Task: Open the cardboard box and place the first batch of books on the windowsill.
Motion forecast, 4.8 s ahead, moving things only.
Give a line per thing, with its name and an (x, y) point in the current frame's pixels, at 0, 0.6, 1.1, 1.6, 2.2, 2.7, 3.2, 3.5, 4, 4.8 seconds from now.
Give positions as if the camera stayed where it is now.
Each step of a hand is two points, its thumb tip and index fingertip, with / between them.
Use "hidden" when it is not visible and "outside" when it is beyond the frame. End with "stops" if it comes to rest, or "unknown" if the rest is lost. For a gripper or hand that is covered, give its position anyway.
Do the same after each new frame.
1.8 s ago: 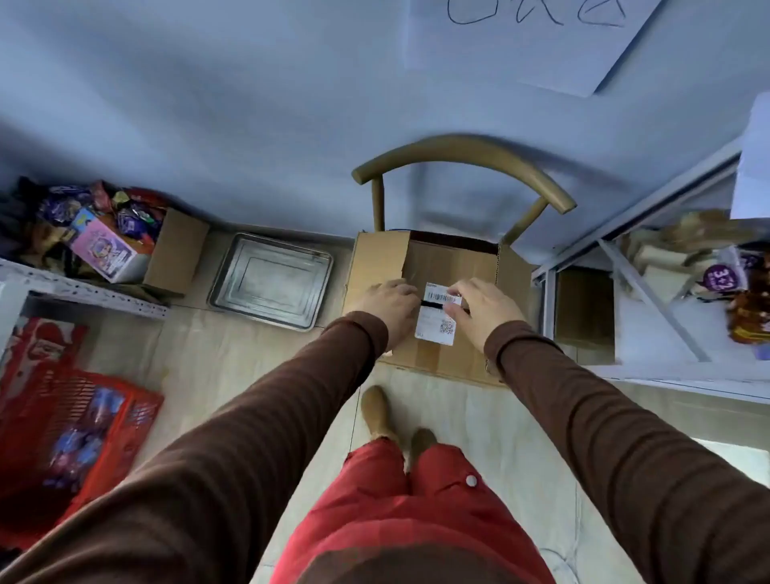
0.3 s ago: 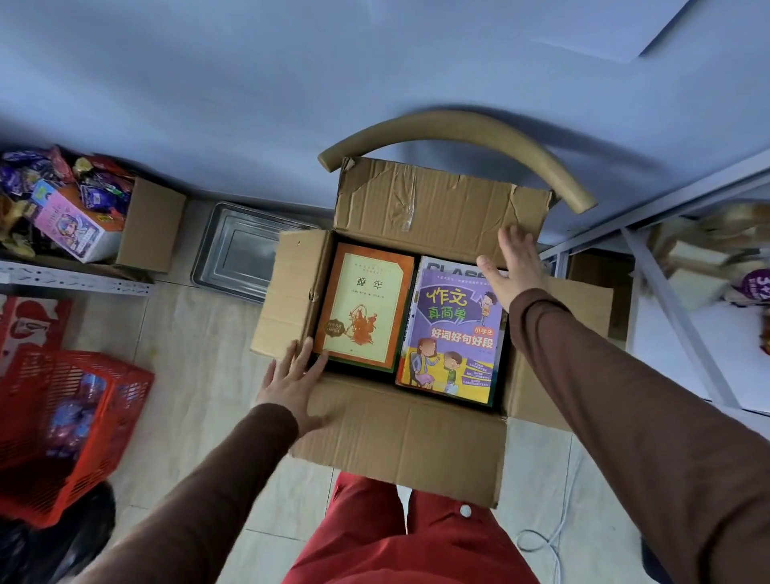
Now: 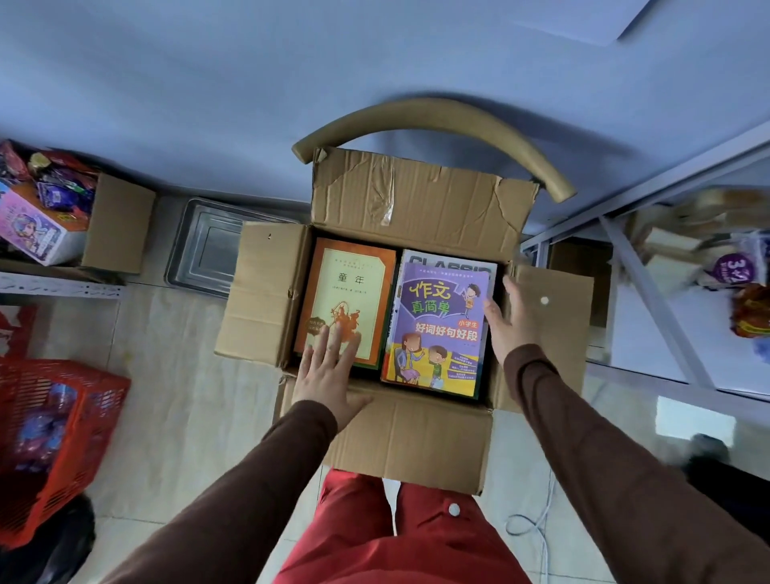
book stack with purple and yellow cover: (439, 325) (438, 324) (437, 324) (451, 324) (410, 332) (55, 562) outside hidden hidden hidden
left hand: (373, 391)/(354, 329) (404, 361)/(392, 311) (407, 366)/(388, 310) (409, 333)/(384, 323) (395, 363)/(368, 339) outside/(47, 567) outside outside unknown
right hand: (488, 301)/(503, 280) (457, 339)/(466, 344) (443, 347)/(461, 341) (462, 343)/(467, 329) (427, 347)/(433, 323) (121, 535)/(117, 484) outside unknown

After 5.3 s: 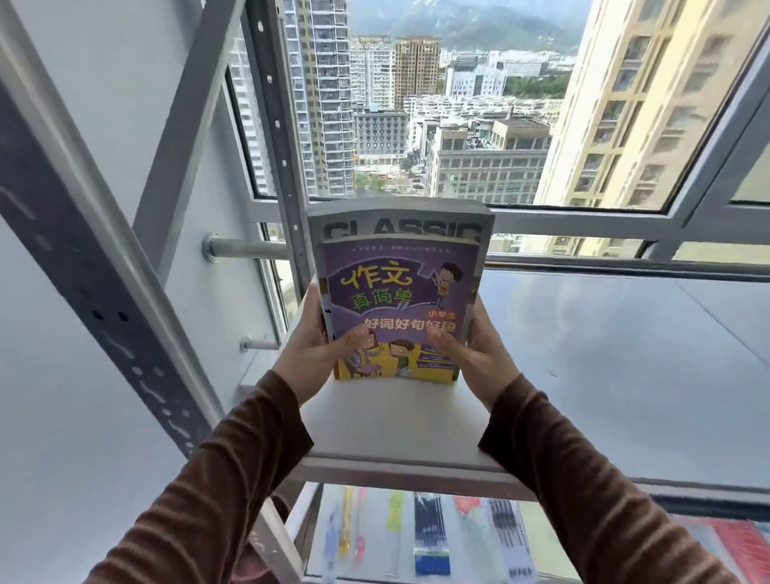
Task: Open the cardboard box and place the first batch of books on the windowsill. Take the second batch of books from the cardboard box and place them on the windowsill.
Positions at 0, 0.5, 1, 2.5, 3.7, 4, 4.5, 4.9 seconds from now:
book stack with purple and yellow cover: (397, 297) (401, 292) (370, 277) (411, 320) stops
left hand: (367, 327)/(349, 283) (368, 345)/(351, 309) (336, 293)/(324, 290) (732, 556)/(744, 513) unknown
right hand: (429, 323)/(437, 288) (423, 350)/(426, 318) (386, 296)/(386, 296) outside unknown

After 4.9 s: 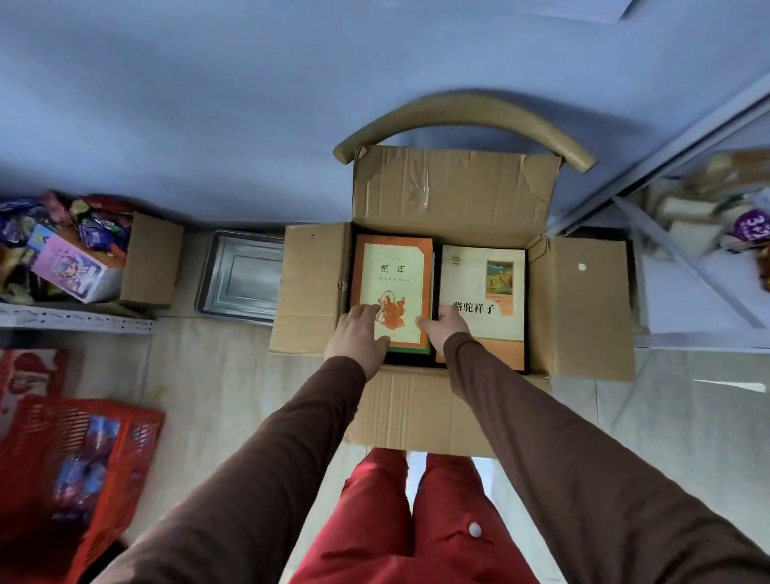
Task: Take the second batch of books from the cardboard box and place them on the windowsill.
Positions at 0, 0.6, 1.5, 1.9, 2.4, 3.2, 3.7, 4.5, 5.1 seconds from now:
book stack with orange-bordered cover: (392, 294) (390, 293) (403, 289) (420, 303) (323, 308) hidden hidden hidden hidden
left hand: (386, 337)/(375, 305) (388, 338)/(368, 298) (382, 318)/(353, 295) (412, 308)/(391, 310) (309, 330)/(285, 328) unknown
right hand: (415, 316)/(439, 308) (401, 304)/(433, 313) (410, 304)/(422, 301) (432, 315)/(434, 311) (362, 304)/(359, 294) unknown

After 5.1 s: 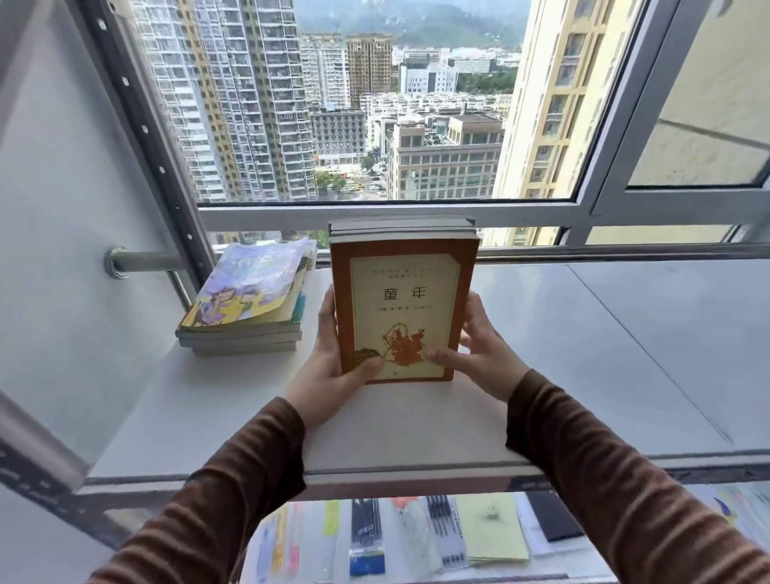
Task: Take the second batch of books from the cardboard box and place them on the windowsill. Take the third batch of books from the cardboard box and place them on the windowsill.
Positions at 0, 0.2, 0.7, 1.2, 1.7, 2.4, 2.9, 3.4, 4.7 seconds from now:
book stack with orange-bordered cover: (402, 303) (404, 305) (384, 288) (369, 288) (372, 291) (389, 300) stops
left hand: (380, 360)/(339, 290) (375, 363)/(338, 296) (355, 310)/(332, 297) (340, 311)/(320, 291) (357, 318)/(326, 287) outside unknown
right hand: (423, 347)/(440, 294) (422, 361)/(439, 311) (401, 306)/(397, 303) (383, 290)/(381, 296) (423, 309)/(431, 299) outside unknown

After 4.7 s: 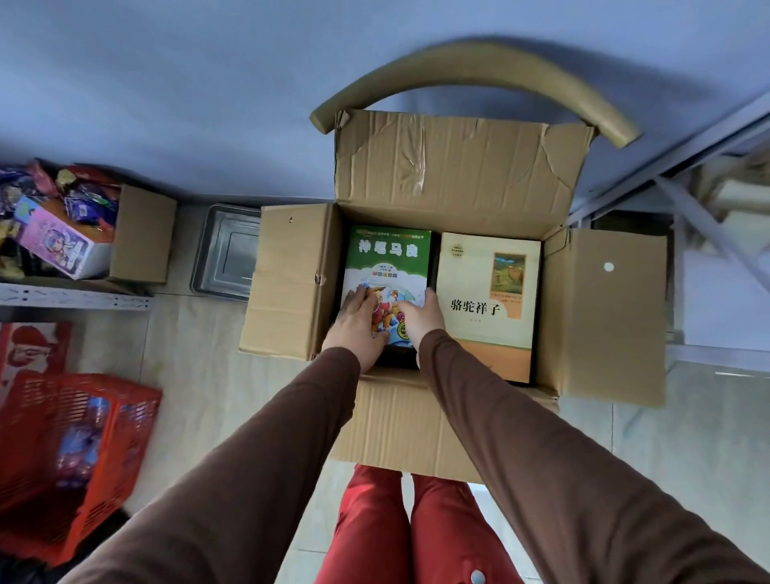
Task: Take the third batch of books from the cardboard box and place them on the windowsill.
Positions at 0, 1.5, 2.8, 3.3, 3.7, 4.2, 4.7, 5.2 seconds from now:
book stack with green cartoon cover: (386, 287) (405, 289) hidden hidden hidden hidden hidden hidden
left hand: (386, 330)/(371, 290) (393, 305)/(377, 308) unknown

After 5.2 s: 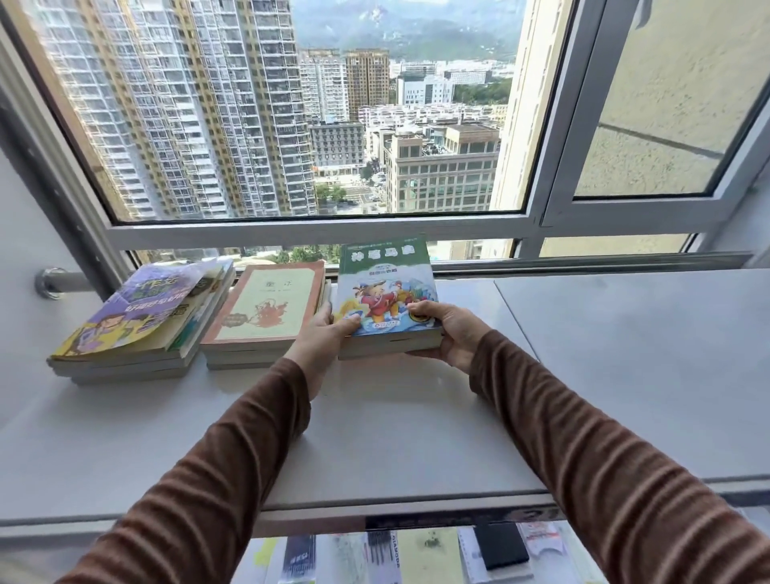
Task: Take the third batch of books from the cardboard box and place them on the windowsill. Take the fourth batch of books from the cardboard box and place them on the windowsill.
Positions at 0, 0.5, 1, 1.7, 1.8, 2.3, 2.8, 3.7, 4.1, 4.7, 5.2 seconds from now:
book stack with green cartoon cover: (386, 296) (380, 302) (393, 306) (411, 392) (411, 392) hidden hidden hidden hidden hidden hidden
left hand: (363, 319)/(351, 301) (354, 327)/(331, 305) (374, 324)/(351, 285) outside outside unknown
right hand: (406, 312)/(403, 312) (396, 304)/(395, 312) (449, 326)/(456, 311) outside outside unknown

